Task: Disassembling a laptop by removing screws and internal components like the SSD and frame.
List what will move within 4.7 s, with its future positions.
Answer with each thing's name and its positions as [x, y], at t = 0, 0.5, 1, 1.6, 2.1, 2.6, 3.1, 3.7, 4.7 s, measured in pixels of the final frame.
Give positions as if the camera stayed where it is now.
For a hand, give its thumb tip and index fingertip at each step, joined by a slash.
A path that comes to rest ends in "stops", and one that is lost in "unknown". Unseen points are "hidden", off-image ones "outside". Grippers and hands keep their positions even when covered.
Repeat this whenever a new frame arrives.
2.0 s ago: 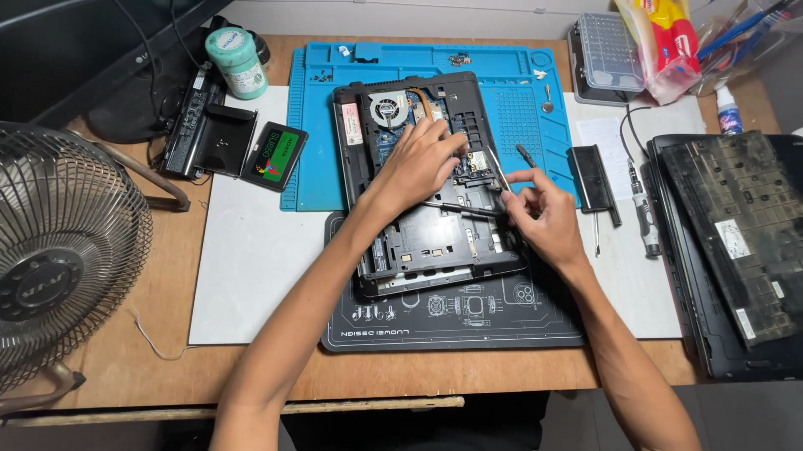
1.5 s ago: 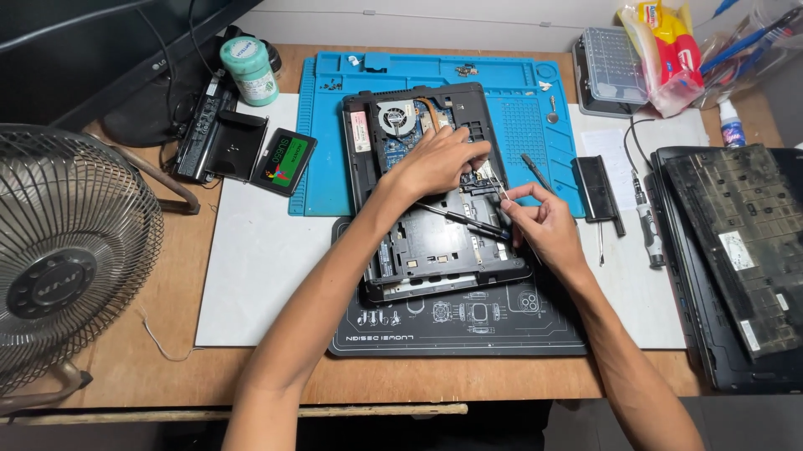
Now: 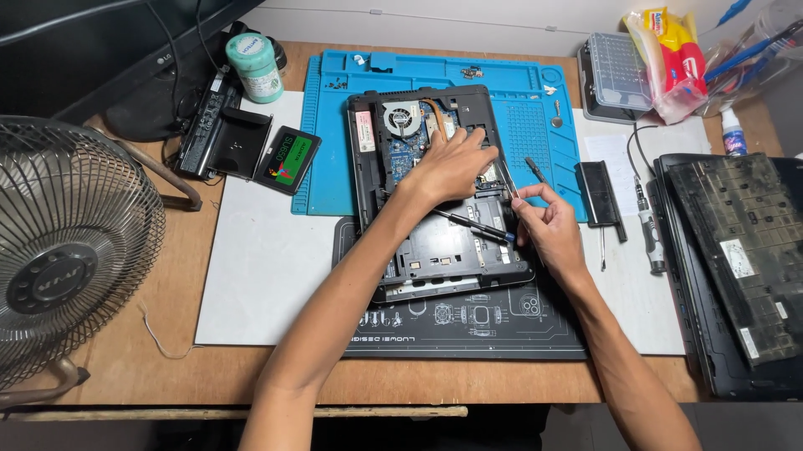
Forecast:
metal tweezers: [509, 182] [504, 182] [504, 182] [504, 182] [507, 181] [507, 182] [508, 183] [510, 184] [536, 183]
left hand: [460, 172]/[480, 174] [472, 166]/[487, 164] [470, 171]/[483, 166] [464, 174]/[482, 169] [474, 161]/[476, 164] [471, 171]/[477, 166] [465, 177]/[485, 148] [466, 174]/[480, 156] [479, 172]/[482, 169]
right hand: [512, 202]/[511, 197] [512, 201]/[510, 195] [512, 201]/[511, 196] [513, 200]/[512, 195] [512, 202]/[511, 196] [511, 202]/[509, 196] [511, 202]/[509, 197] [513, 200]/[511, 194] [534, 196]/[541, 192]

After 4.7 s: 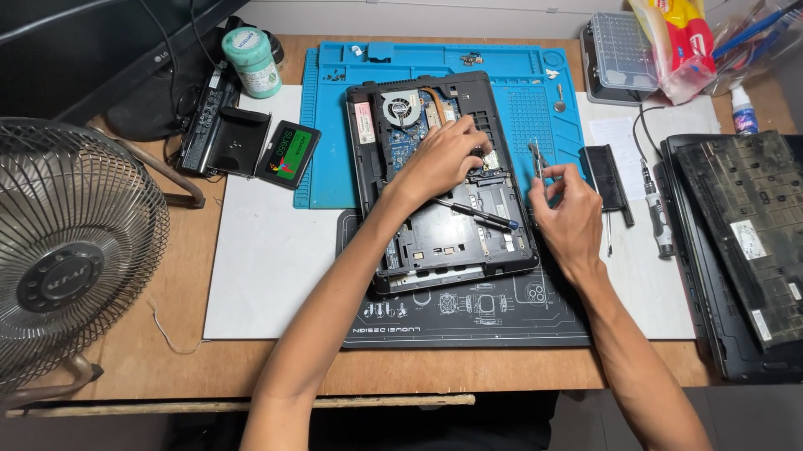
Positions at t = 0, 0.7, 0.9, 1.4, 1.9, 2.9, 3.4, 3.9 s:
black precision screwdriver with blue cap: [470, 212] [470, 212] [468, 213] [515, 190] [550, 82] [524, 83] stops
metal tweezers: [538, 167] [536, 193] stops
left hand: [481, 160]/[484, 156] [471, 160]/[487, 153] [463, 165]/[480, 158] stops
right hand: [537, 182]/[544, 178] [511, 195]/[522, 181] [486, 224]/[496, 215] [552, 184]/[557, 174] [547, 80]/[596, 33] [524, 82]/[555, 46] [517, 77]/[560, 42] [524, 72]/[568, 39]

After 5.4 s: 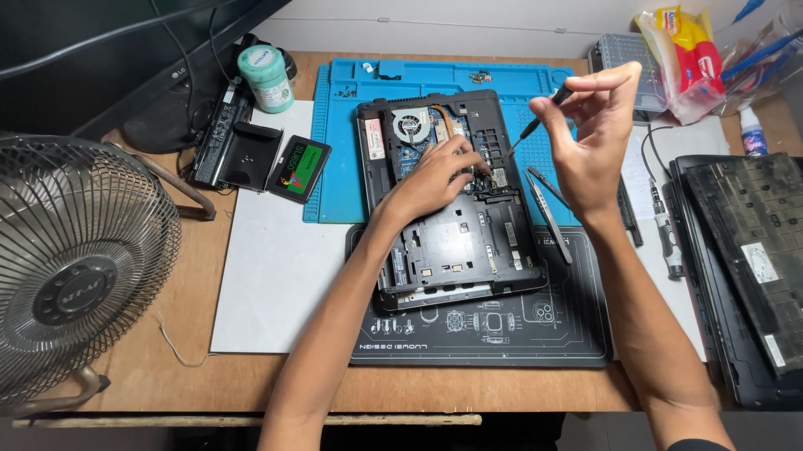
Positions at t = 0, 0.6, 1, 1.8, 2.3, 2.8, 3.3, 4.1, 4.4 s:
black precision screwdriver with blue cap: [540, 118] [538, 116] [542, 114] [535, 112] [555, 100] [547, 118] [526, 126] [531, 133] [527, 132]
left hand: [472, 178]/[488, 173] [471, 178]/[487, 173] [473, 179]/[488, 173] [471, 178]/[487, 172] [478, 176]/[487, 168] [479, 171]/[474, 178] stops
right hand: [537, 95]/[574, 87] [543, 95]/[574, 79] [540, 96]/[582, 77] [531, 102]/[572, 75] [581, 77]/[630, 53] [556, 96]/[593, 65] [533, 106]/[561, 78] [540, 119]/[568, 97] [544, 116]/[564, 95]

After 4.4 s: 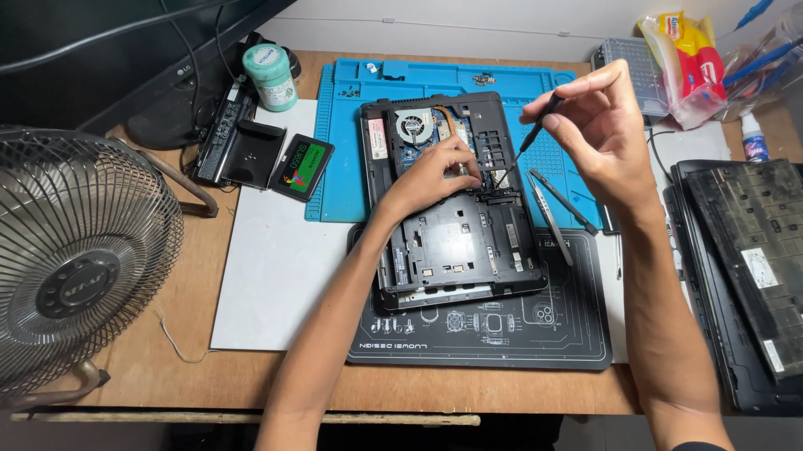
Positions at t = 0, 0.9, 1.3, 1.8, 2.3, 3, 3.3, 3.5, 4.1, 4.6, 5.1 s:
black precision screwdriver with blue cap: [531, 134] [531, 138] [531, 131] [548, 121] [542, 118] [558, 108] [562, 107] [570, 104] [581, 106] [529, 166] [507, 163]
left hand: [481, 182]/[476, 184] [484, 183]/[480, 184] [482, 181]/[482, 182] [481, 177]/[487, 179] [481, 177]/[485, 177] [461, 147]/[461, 152] [353, 114]/[354, 117] [335, 91]/[336, 94] [327, 103]/[336, 79] [383, 177]/[386, 163] [374, 177]/[373, 165]
right hand: [548, 119]/[568, 98] [533, 127]/[572, 99] [542, 116]/[569, 88] [564, 102]/[607, 75] [560, 101]/[599, 77] [585, 82]/[635, 68] [585, 84]/[636, 62] [593, 80]/[645, 61] [606, 76]/[654, 52] [509, 192]/[508, 163] [501, 191]/[497, 166]

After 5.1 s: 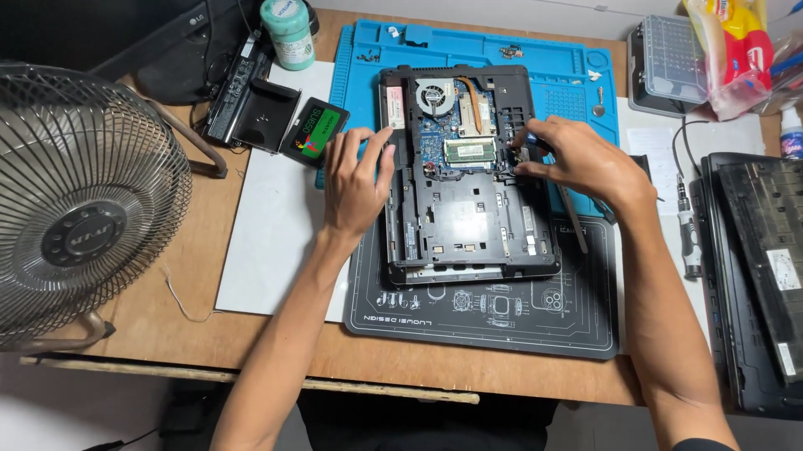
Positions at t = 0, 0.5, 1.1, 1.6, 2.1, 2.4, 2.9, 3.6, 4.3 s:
black precision screwdriver with blue cap: [531, 142] [529, 137] [536, 136] [547, 132] [553, 119] [556, 122] [520, 138] [520, 54] [487, 56]
small Wi-Fi card with white label: [521, 157] [518, 155] [528, 153] [541, 143] [521, 133] [515, 129] [503, 141] [497, 63] [473, 64]
left hand: [391, 147]/[390, 134] [391, 149]/[392, 136] [396, 154]/[400, 140] [398, 157]/[402, 140] [400, 158]/[404, 140] [402, 159]/[406, 147] [402, 160]/[404, 148] [388, 169]/[398, 138] [379, 171]/[399, 161]
right hand: [522, 171]/[520, 145] [516, 170]/[517, 146] [521, 174]/[521, 146] [537, 157]/[530, 141] [520, 143]/[530, 127] [528, 133]/[519, 118] [497, 161]/[489, 138] [507, 62]/[514, 69] [484, 62]/[486, 60]

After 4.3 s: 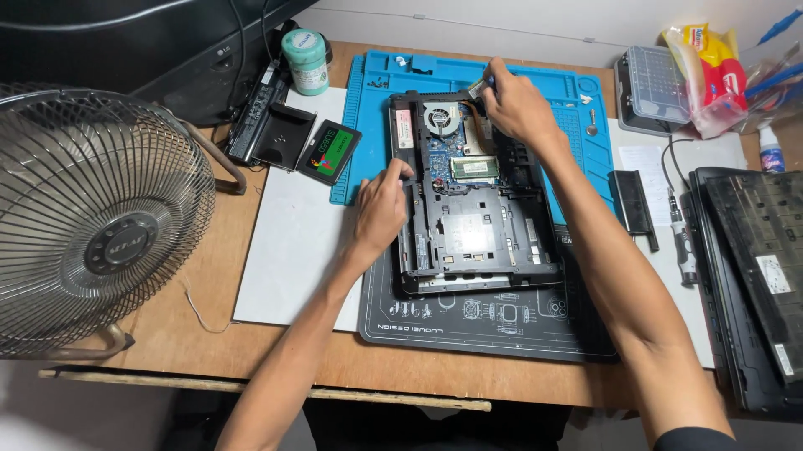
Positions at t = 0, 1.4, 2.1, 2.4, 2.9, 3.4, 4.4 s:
black precision screwdriver with blue cap: [491, 81] [455, 56] [533, 99] [537, 106] [551, 120] [546, 119] [544, 120]
small Wi-Fi card with white label: [478, 89] [432, 86] stops
right hand: [487, 86]/[489, 85] [448, 72]/[447, 70] [528, 112]/[526, 96] [539, 114]/[539, 100] [549, 129]/[545, 128] [542, 125]/[545, 122] [539, 128]/[547, 120]

